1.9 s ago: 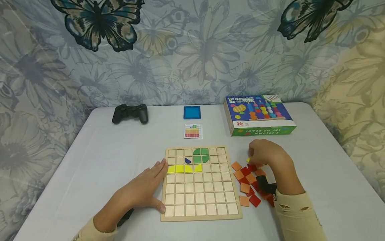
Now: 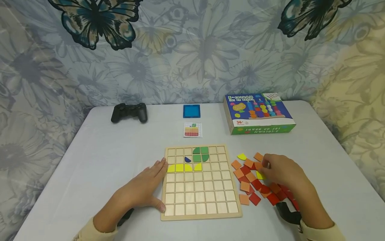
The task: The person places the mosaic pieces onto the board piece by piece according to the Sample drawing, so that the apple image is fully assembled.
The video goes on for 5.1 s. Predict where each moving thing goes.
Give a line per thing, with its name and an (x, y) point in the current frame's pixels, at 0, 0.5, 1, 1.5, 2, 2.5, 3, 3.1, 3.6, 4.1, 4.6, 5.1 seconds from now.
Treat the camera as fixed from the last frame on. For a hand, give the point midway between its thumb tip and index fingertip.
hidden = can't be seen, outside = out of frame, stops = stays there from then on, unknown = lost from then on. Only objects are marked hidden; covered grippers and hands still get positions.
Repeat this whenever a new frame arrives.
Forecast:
yellow square tile: (260, 175) (262, 173) (264, 171) (251, 169) (216, 166) (205, 166) stops
yellow quarter-circle tile: (242, 157) (242, 157) (242, 157) (242, 157) (242, 157) (242, 157) (242, 157) hidden hidden hidden (244, 151) (232, 154)
orange square tile: (249, 163) (249, 163) (249, 163) (249, 163) (249, 163) (249, 163) (249, 163) (247, 162) (241, 158) (238, 157) (233, 156) hidden
right hand: (267, 174) (270, 177) (267, 175) (252, 173) (220, 170) (210, 171) (216, 168) (223, 163) (248, 161) (242, 159) (245, 157) (236, 153)

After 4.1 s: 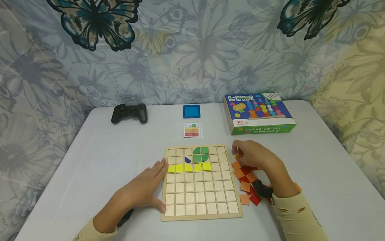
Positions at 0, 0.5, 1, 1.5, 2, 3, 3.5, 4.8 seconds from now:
yellow quarter-circle tile: hidden (244, 151) (233, 154) (217, 167) stops
orange square tile: (238, 157) (234, 156) hidden hidden hidden (233, 156) (235, 157) (170, 178)
right hand: (242, 159) (245, 157) (236, 153) (219, 166) (219, 170) (239, 157) (240, 157) (176, 178)

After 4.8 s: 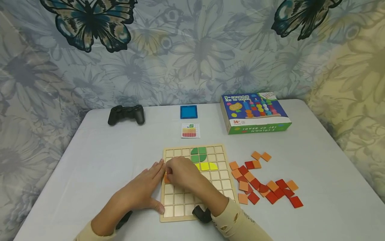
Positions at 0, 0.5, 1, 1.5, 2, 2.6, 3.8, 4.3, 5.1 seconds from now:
wooden grid board: (198, 182) (198, 182) (198, 182) (198, 182) (199, 182) (199, 174) stops
orange square tile: (244, 186) (244, 186) (244, 186) (244, 186) (244, 186) (237, 170) (235, 170) (197, 173) (179, 171)
orange square tile: (233, 165) (233, 165) (233, 165) (233, 165) (232, 158) (228, 143) stops
orange square tile: (236, 173) (236, 173) (236, 173) (236, 173) (236, 173) (233, 156) stops
orange square tile: (249, 177) (249, 177) (249, 177) (249, 177) (243, 170) (239, 155) stops
orange square tile: (273, 185) (273, 185) (273, 185) (273, 185) (263, 179) (252, 167) hidden (253, 167) (253, 167)
orange square tile: (292, 185) (292, 185) (292, 185) (292, 185) (285, 176) stops
red square tile: (296, 202) (296, 202) (296, 202) (296, 202) (273, 194) hidden hidden hidden hidden
red square tile: (243, 170) (243, 170) (243, 170) (243, 170) (239, 163) (233, 149) stops
left hand: (170, 188) (170, 188) (170, 188) (171, 189) (171, 198) (173, 192) unknown
right hand: (174, 178) (174, 192) (231, 179) (298, 201) (273, 189) (256, 175) (239, 174) (202, 177) (184, 172)

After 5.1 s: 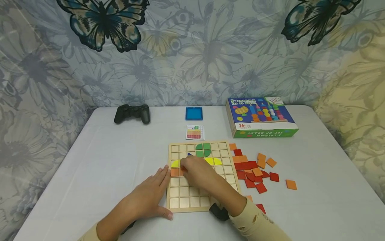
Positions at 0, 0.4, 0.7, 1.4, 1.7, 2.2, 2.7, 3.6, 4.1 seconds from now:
orange square tile: (233, 146) (232, 146) (232, 146) (233, 146) (231, 144) (203, 160) (192, 171) stops
right hand: (188, 173) (216, 154) (237, 145) (240, 144) (238, 142) (209, 158) (198, 170) (240, 161) (242, 155)

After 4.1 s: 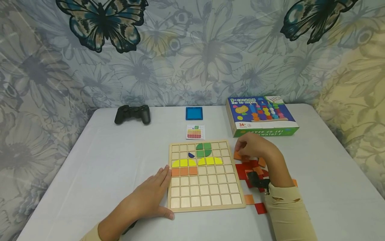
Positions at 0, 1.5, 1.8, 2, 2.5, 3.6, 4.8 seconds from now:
orange square tile: (238, 155) (202, 170) stops
orange square tile: (244, 158) (244, 158) (244, 159) (244, 159) (243, 159) (210, 170) (211, 170)
right hand: (243, 154) (211, 166) (237, 161) (254, 160) (248, 159) (212, 172) (263, 175)

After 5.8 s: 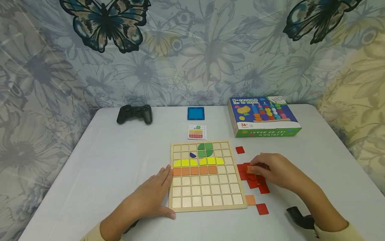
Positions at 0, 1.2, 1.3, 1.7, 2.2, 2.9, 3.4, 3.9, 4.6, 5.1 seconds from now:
orange square tile: (251, 170) (221, 169) stops
red quarter-circle tile: hidden hidden hidden hidden hidden hidden hidden (251, 176) (246, 186) (246, 186)
right hand: (254, 172) (226, 171) (226, 172) (226, 175) (232, 178) (229, 183) (237, 186) (258, 184) (254, 178) (253, 171)

